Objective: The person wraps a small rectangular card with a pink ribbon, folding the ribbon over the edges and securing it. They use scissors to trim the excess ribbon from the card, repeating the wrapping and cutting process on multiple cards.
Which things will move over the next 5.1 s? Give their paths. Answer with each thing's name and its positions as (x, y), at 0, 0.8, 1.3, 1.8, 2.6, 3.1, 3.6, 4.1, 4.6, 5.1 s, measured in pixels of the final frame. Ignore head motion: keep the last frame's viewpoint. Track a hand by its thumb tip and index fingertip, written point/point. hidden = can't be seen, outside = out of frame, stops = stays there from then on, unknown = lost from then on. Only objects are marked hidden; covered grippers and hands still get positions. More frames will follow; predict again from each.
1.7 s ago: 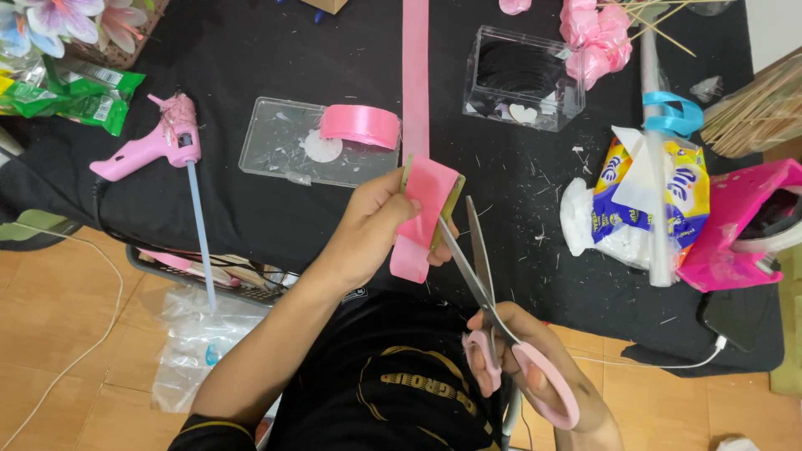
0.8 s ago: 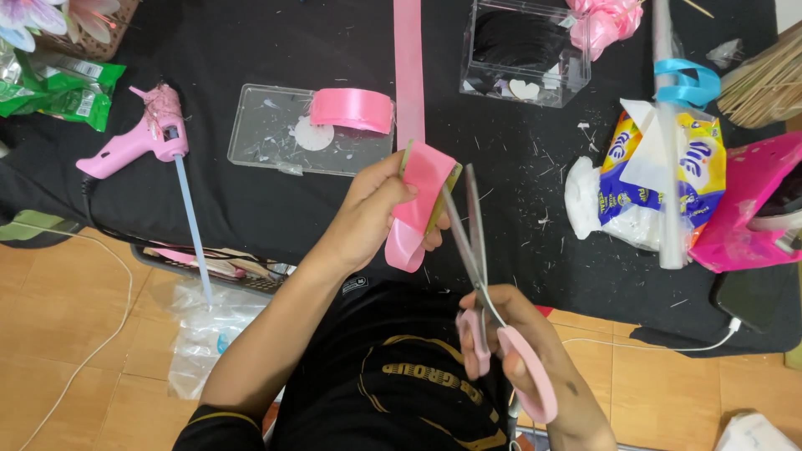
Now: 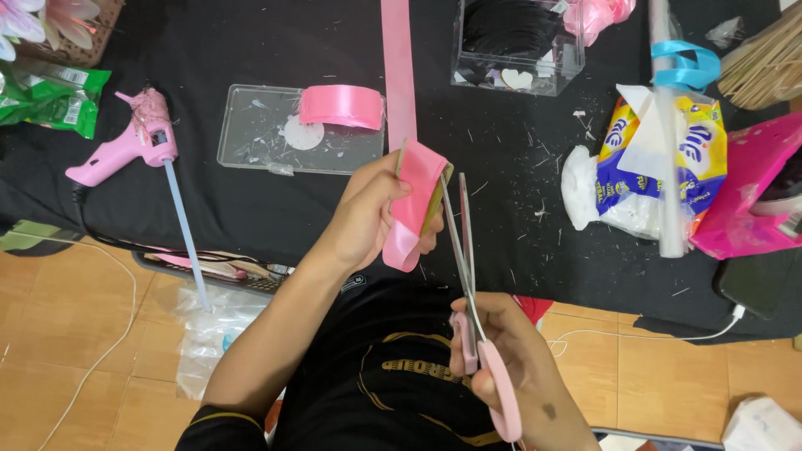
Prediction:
pink-handled scissors: (471, 301) (472, 300) (495, 298) (474, 309) (515, 306) (514, 324) (510, 318) (511, 333) (507, 335) (572, 285)
small yellow-green card: (424, 188) (427, 192) (425, 196) (436, 192) (439, 239) (446, 253) (456, 262) (459, 271) (456, 289) (472, 244)
long pink ribbon: (400, 88) (401, 88) (401, 96) (402, 99) (399, 121) (398, 122) (395, 127) (396, 131) stops
left hand: (411, 193)/(429, 187) (415, 199)/(431, 200) (408, 204)/(441, 202) (416, 194)/(443, 193) (420, 237)/(424, 256) (425, 252)/(412, 264) (440, 260)/(422, 270) (439, 270)/(429, 287) (443, 290)/(437, 302) (458, 258)/(461, 275)
right hand: (483, 377)/(452, 311) (497, 373)/(450, 316) (559, 354)/(470, 332) (494, 372)/(456, 321) (547, 344)/(494, 320) (547, 377)/(500, 342) (541, 366)/(488, 330) (543, 392)/(491, 354) (535, 387)/(485, 343) (542, 326)/(538, 290)

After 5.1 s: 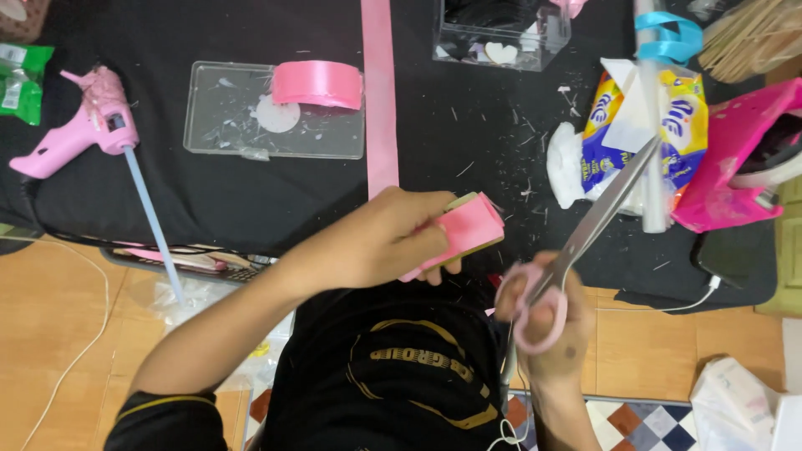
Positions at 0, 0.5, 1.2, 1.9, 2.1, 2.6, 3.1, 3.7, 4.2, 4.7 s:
pink-handled scissors: (560, 266) (550, 215) (535, 259) (527, 306) (530, 291) (532, 298) (548, 323) (557, 303) (531, 313) (551, 277)
small yellow-green card: (461, 228) (485, 244) (407, 156) (422, 186) (422, 191) (436, 194) (411, 192) (415, 196) (434, 202) (471, 185)
long pink ribbon: (380, 113) (393, 116) (387, 41) (385, 61) (386, 65) (395, 77) (416, 121) (410, 107) (401, 80) (389, 72)
left hand: (447, 243)/(451, 260) (469, 255)/(467, 272) (397, 140)/(405, 150) (417, 163)/(422, 182) (421, 168)/(414, 189) (428, 174)/(445, 187) (386, 178)/(408, 182) (386, 180)/(409, 182) (421, 184)/(431, 199) (464, 162)/(474, 189)
right hand: (531, 308)/(527, 271) (498, 242)/(530, 204) (543, 294)/(557, 239) (553, 351)/(550, 295) (552, 331)/(557, 283) (558, 330)/(556, 288) (591, 365)/(581, 308) (579, 356)/(586, 292) (575, 339)/(557, 294) (578, 312)/(575, 259)

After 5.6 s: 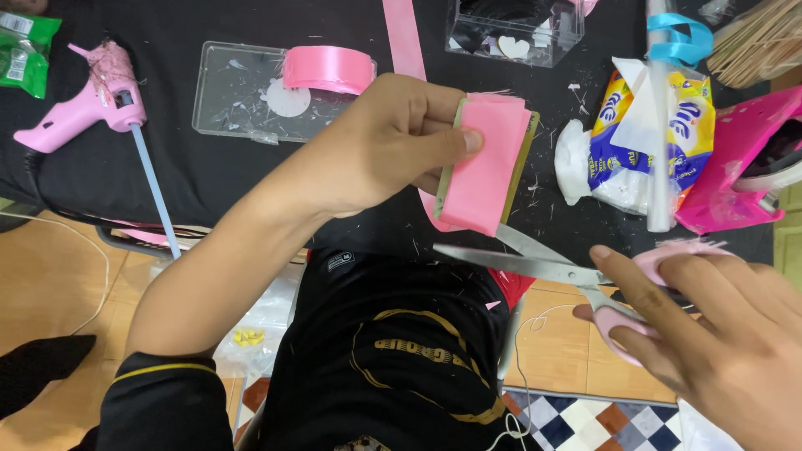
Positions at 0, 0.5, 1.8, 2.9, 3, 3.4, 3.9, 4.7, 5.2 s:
pink-handled scissors: (579, 277) (584, 264) (559, 255) (533, 236) (528, 236) (542, 234) (559, 239) (556, 232) (564, 223)
small yellow-green card: (487, 164) (488, 156) (508, 165) (495, 156) (495, 157) (495, 154) (486, 137) (492, 132) (429, 48)
long pink ribbon: (405, 53) (405, 52) (401, 59) (397, 61) (397, 61) (399, 60) (394, 49) (393, 48) outside
left hand: (486, 136)/(482, 172) (484, 132)/(494, 161) (502, 138)/(515, 165) (490, 133)/(512, 156) (488, 131)/(511, 153) (490, 131)/(508, 159) (478, 114)/(508, 126) (484, 109)/(515, 122) (418, 35)/(439, 43)
right hand: (591, 313)/(603, 255) (607, 300)/(609, 245) (583, 288)/(588, 231) (550, 263)/(555, 212) (547, 263)/(551, 213) (563, 259)/(563, 211) (579, 268)/(582, 219) (571, 263)/(578, 210) (575, 254)/(598, 223)

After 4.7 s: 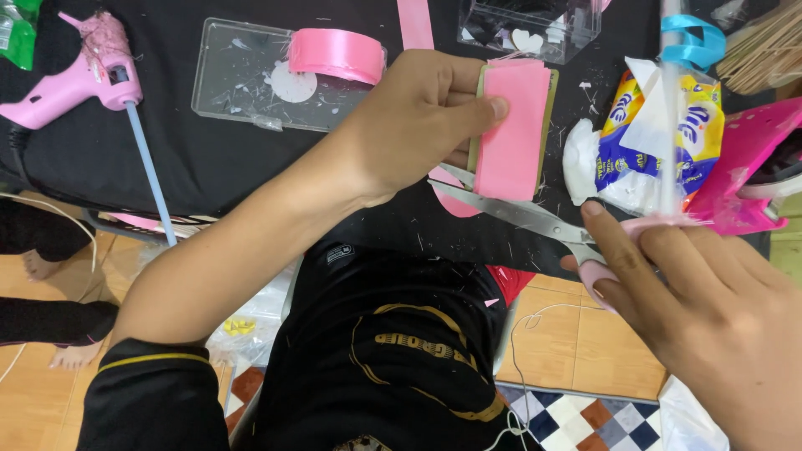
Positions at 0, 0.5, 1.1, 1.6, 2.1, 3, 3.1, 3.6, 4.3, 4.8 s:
pink-handled scissors: (566, 233) (572, 224) (552, 190) (558, 169) stops
small yellow-green card: (514, 128) (453, 37) (368, 15) (498, 140) (425, 131) (357, 136) (361, 145) (355, 155) (394, 136) (382, 115)
long pink ribbon: (416, 35) outside outside outside outside outside outside (391, 92) (425, 48) (493, 65)
bunch of pink ribbon pieces: hidden (455, 34) (369, 14) (495, 139) (435, 138) (407, 126) (412, 83) (308, 35) (328, 44) (328, 44)
bunch of pink ribbon pieces: hidden hidden hidden hidden hidden (365, 122) (362, 136) (361, 148) (373, 101) (406, 165)
left hand: (508, 103)/(537, 119) (443, 22)/(464, 32) (349, 4)/outside (483, 123)/(484, 129) (416, 127)/(421, 108) (351, 135)/(361, 111) (344, 150)/(358, 128) (341, 157)/(357, 136) (372, 125)/(395, 116) (363, 105)/(379, 81)
right hand: (583, 265)/(594, 212) (583, 255)/(607, 225) (560, 226)/(571, 205) (493, 159)/(526, 121) (439, 138)/(446, 111) (392, 122)/(394, 119) (389, 88)/(394, 84) (336, 36)/(306, 20) (448, 174)/(436, 130) (537, 134)/(547, 92)

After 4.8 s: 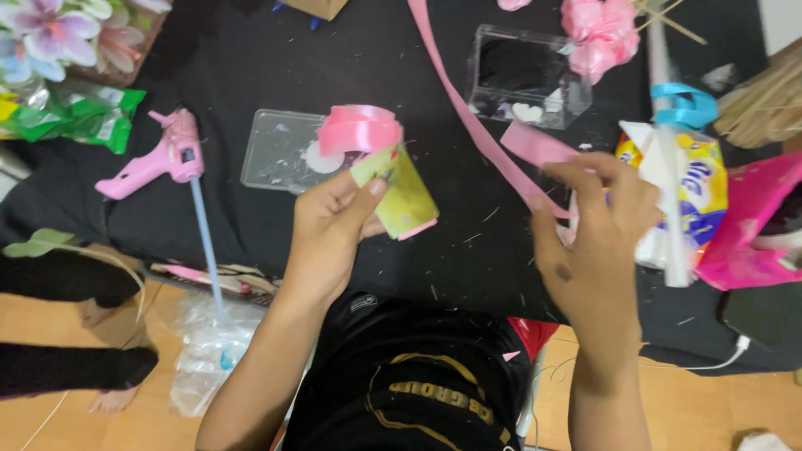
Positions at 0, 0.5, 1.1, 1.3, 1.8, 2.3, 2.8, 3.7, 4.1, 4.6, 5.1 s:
small yellow-green card: (395, 192) (364, 177) (421, 223) (416, 223) (409, 221) (407, 171) (418, 164) (485, 232) (479, 239) (482, 247) (475, 242)
long pink ribbon: (489, 148) (399, 35) (399, 35) (399, 35) (399, 35) (469, 96) (525, 140) (468, 123) (453, 119) (451, 116) (456, 133)
bunch of pink ribbon pieces: (419, 229) (415, 204) (349, 91) (354, 123) (354, 134) stops
left hand: (378, 186)/(392, 164) (332, 166)/(360, 147) (415, 213)/(421, 177) (410, 213)/(418, 181) (409, 212)/(406, 174) (393, 158)/(417, 131) (435, 174)/(441, 132) (492, 227)/(526, 214) (477, 224)/(513, 226) (477, 234)/(518, 232) (483, 210)/(512, 224)
right hand: (531, 205)/(536, 171) (407, 203)/(406, 196) (388, 107)/(384, 105) (380, 133)/(384, 134) (351, 163)/(330, 90) (528, 154)/(531, 148) (663, 278)/(671, 288) (497, 258)/(517, 250) (501, 265)/(507, 256) (485, 274)/(478, 302) (477, 288)/(472, 318)

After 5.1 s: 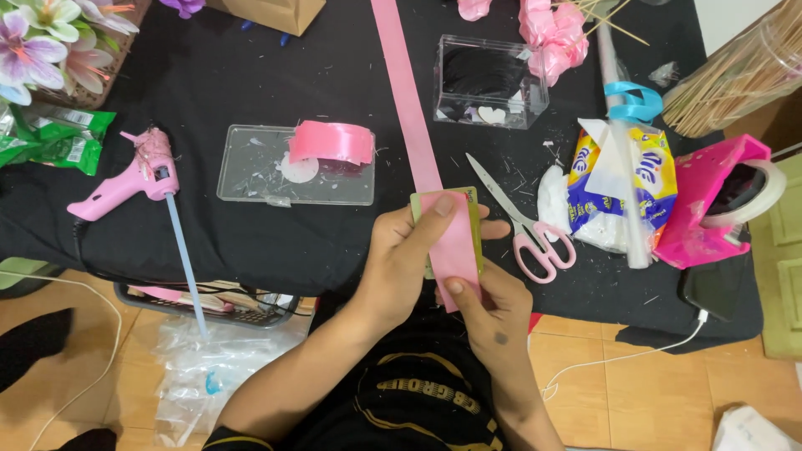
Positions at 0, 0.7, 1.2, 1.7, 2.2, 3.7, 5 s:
small yellow-green card: (446, 232) (482, 239) (481, 236) (469, 230) (441, 213) (476, 278) (425, 283)
long pink ribbon: (414, 125) (425, 134) (425, 143) (431, 140) (424, 135) (396, 185) (432, 259)
left hand: (450, 200)/(480, 214) (435, 238)/(482, 248) (450, 236)/(443, 196) (449, 227)/(470, 213) (434, 227)/(451, 199) (442, 269)/(479, 256) (411, 282)/(443, 272)
right hand: (451, 275)/(450, 306) (488, 270)/(472, 284) (483, 270)/(476, 290) (469, 288)/(465, 297) (465, 267)/(456, 280) (563, 296)/(550, 294) (787, 378)/(771, 344)

